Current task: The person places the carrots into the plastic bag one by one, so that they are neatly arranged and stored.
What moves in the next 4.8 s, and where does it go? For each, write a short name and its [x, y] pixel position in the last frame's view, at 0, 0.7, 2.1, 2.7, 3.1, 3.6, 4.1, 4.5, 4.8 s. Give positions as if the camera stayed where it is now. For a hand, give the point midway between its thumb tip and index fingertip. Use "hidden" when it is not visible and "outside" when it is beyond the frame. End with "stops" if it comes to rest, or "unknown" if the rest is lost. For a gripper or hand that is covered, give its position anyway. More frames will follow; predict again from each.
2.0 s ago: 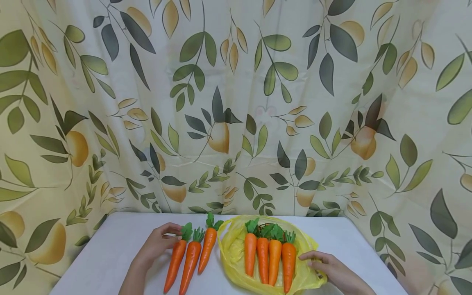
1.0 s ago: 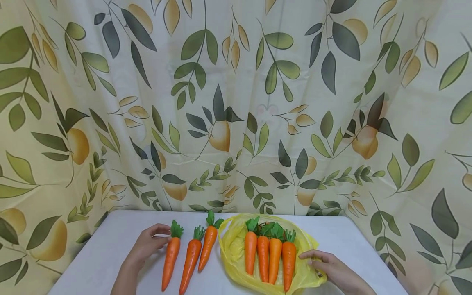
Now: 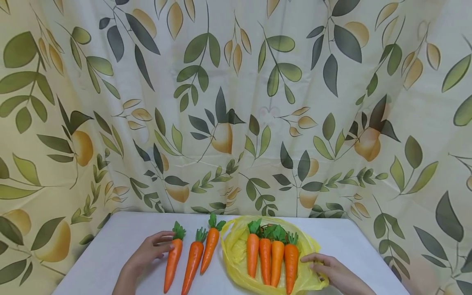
pale orange carrot with broad leaves: [173, 256] [173, 257] [175, 248] [183, 242] [188, 241] [193, 238] [203, 233] [212, 231] [220, 230]
left hand: [185, 239] [187, 245] [189, 238] [196, 231] [201, 231] [207, 228] [217, 223] [226, 219] [233, 219]

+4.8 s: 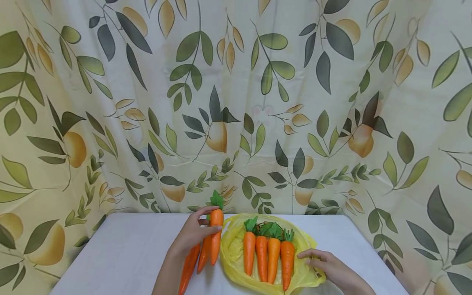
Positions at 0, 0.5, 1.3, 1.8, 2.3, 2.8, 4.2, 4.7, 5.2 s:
pale orange carrot with broad leaves: [216, 229] [226, 230] [247, 237] [257, 241] [267, 242] [274, 248] [282, 254] stops
left hand: [229, 217] [238, 219] [260, 226] [269, 231] [279, 232] [286, 239] [294, 243] stops

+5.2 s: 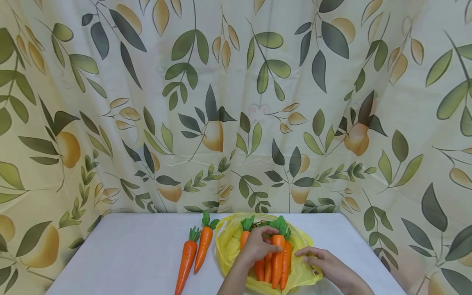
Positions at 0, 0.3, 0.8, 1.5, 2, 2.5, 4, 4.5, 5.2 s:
left hand: [288, 241] [286, 238] [278, 236] [262, 232] [244, 225] [224, 223] [195, 240] [198, 245] [199, 247]

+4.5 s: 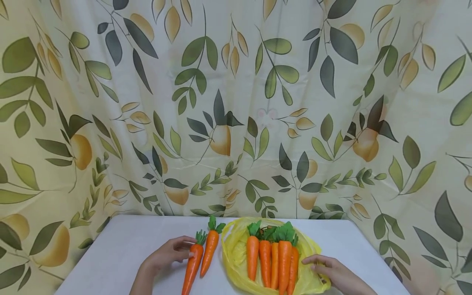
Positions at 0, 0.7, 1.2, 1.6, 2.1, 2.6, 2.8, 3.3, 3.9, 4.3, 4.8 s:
dark orange carrot with thin stalks: [193, 263] [193, 263] [193, 263] [193, 263] [193, 264] [192, 264] [190, 262] [190, 261] [193, 252] [197, 248] [207, 248]
left hand: [204, 248] [206, 250] [205, 250] [206, 251] [208, 254] [207, 253] [205, 252] [206, 249] [208, 236] [212, 232] [221, 230]

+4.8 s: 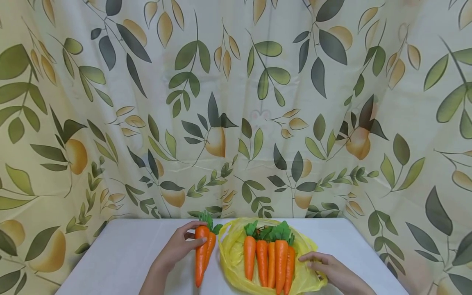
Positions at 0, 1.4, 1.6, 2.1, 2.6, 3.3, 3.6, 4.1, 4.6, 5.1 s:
dark orange carrot with thin stalks: [201, 247] [235, 243] [239, 243] [246, 244] [252, 245] [260, 248] [264, 249] [266, 246] [267, 249] [268, 253]
left hand: [217, 230] [249, 227] [253, 227] [260, 228] [266, 231] [273, 234] [277, 233] [278, 230] [280, 235] [281, 240]

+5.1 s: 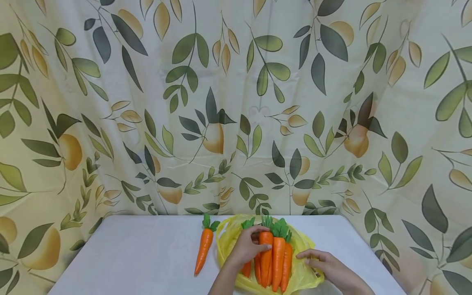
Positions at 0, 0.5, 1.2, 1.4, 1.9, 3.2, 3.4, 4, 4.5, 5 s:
left hand: [278, 238] [279, 240] [277, 240] [277, 240] [274, 239] [252, 232] [247, 233] [234, 230] [223, 231] [214, 240]

